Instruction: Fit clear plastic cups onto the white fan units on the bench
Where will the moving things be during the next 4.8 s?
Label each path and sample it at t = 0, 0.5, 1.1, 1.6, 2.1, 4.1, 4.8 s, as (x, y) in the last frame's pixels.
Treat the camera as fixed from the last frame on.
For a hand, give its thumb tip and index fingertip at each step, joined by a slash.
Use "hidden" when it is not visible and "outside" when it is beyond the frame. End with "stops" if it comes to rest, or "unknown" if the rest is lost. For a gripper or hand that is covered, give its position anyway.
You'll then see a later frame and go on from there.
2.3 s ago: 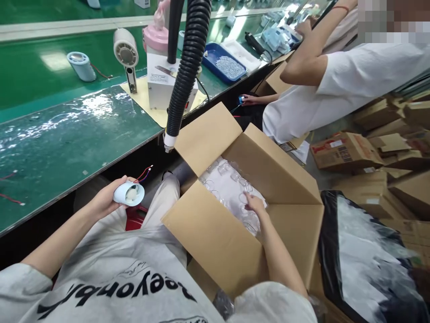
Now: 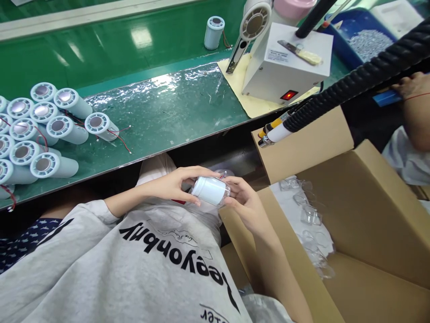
pale blue-white fan unit: (209, 190) (209, 192) (211, 192) (224, 177) (249, 152) hidden (126, 29)
clear plastic cup: (222, 193) (221, 196) (223, 197) (231, 184) (245, 160) hidden hidden
left hand: (204, 209)/(223, 178) (202, 211)/(223, 181) (205, 212)/(223, 179) (214, 193)/(233, 159) (246, 161)/(255, 145) unknown
right hand: (220, 196)/(220, 182) (228, 184)/(218, 190) (223, 174)/(206, 201) (235, 166)/(218, 178) (245, 153)/(233, 156) (272, 181)/(272, 181) unknown

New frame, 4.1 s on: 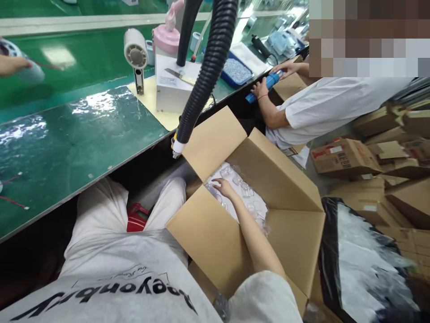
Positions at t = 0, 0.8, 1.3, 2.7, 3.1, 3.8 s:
pale blue-white fan unit: hidden outside (49, 214) (122, 220) (121, 226) (124, 226)
clear plastic cup: (215, 184) hidden hidden (147, 215) (145, 219) (146, 220)

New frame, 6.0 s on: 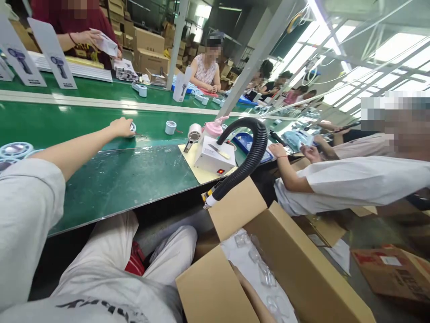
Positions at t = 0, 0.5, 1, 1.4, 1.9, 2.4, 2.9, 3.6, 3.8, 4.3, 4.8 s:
pale blue-white fan unit: (26, 187) (26, 187) (67, 197) (137, 250) (152, 252) (153, 251) (153, 257) (155, 259) (155, 259) (156, 250) (156, 257)
clear plastic cup: hidden hidden hidden (164, 236) (167, 250) (169, 255) (168, 259) (168, 263) (168, 262) (168, 254) (165, 260)
left hand: (145, 135)/(133, 124) (74, 178)/(86, 165) (78, 183)/(82, 190) (150, 246)/(152, 246) (150, 274)/(166, 241) (148, 272)/(167, 234) (147, 279)/(169, 240) (147, 281)/(170, 242) (145, 282)/(168, 244) (149, 271)/(165, 234) (146, 276)/(168, 239)

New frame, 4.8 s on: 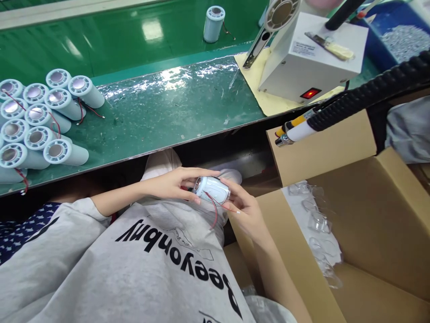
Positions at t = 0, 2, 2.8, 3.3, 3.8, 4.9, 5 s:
pale blue-white fan unit: (213, 190) (230, 14) stops
pale blue-white fan unit: (65, 152) (66, 162) (151, 162) (196, 182) (208, 183) stops
clear plastic cup: hidden hidden hidden (221, 173) (222, 187) stops
left hand: (203, 204)/(224, 175) (90, 143)/(64, 145) (155, 142)/(160, 155) (210, 177)/(209, 181) (205, 201)/(219, 177) (204, 205)/(225, 173) (204, 204)/(225, 172)

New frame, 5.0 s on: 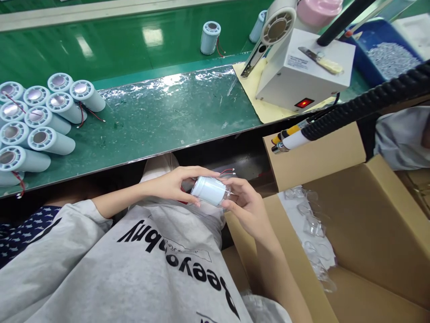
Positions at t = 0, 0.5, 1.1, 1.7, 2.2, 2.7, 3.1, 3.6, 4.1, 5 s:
pale blue-white fan unit: (209, 189) (210, 191) (211, 191) (253, 159) (254, 156) (255, 156) (254, 162) (221, 169) (207, 170) (205, 178)
clear plastic cup: (224, 194) (223, 196) (223, 198) (255, 168) (255, 165) (255, 166) (251, 183) hidden hidden hidden
left hand: (203, 210)/(224, 178) (203, 209)/(223, 181) (203, 209)/(224, 176) (267, 164)/(265, 154) (265, 162)/(265, 149) (268, 162)/(270, 151) (250, 172)/(259, 150) (223, 158)/(229, 164) (215, 155)/(214, 163) (212, 194)/(217, 173)
right hand: (218, 199)/(220, 184) (226, 190)/(222, 184) (230, 181)/(217, 188) (259, 160)/(248, 157) (253, 155)/(244, 154) (248, 156)/(244, 156) (266, 174)/(252, 178) outside unknown

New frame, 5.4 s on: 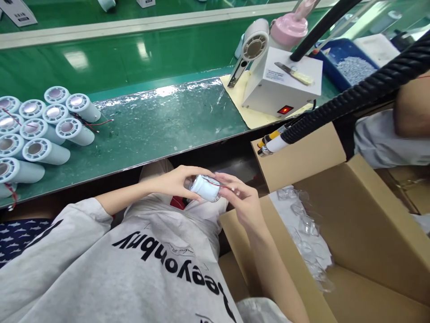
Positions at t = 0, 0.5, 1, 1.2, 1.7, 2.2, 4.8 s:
pale blue-white fan unit: (205, 188) (206, 192) (207, 195) (206, 196) (207, 198) (207, 200) (124, 52)
pale blue-white fan unit: (75, 131) (75, 131) (75, 131) (75, 131) (75, 131) (75, 131) (120, 156)
clear plastic cup: (215, 191) (219, 198) (220, 200) (219, 200) (220, 202) (219, 202) hidden
left hand: (203, 204)/(216, 181) (201, 209)/(218, 179) (200, 213)/(220, 185) (199, 213)/(219, 186) (198, 214)/(219, 187) (197, 216)/(218, 190) (126, 147)/(126, 149)
right hand: (216, 191)/(216, 192) (212, 205)/(216, 188) (218, 200)/(217, 188) (219, 196)/(216, 189) (225, 186)/(215, 193) (220, 181)/(204, 205) unknown

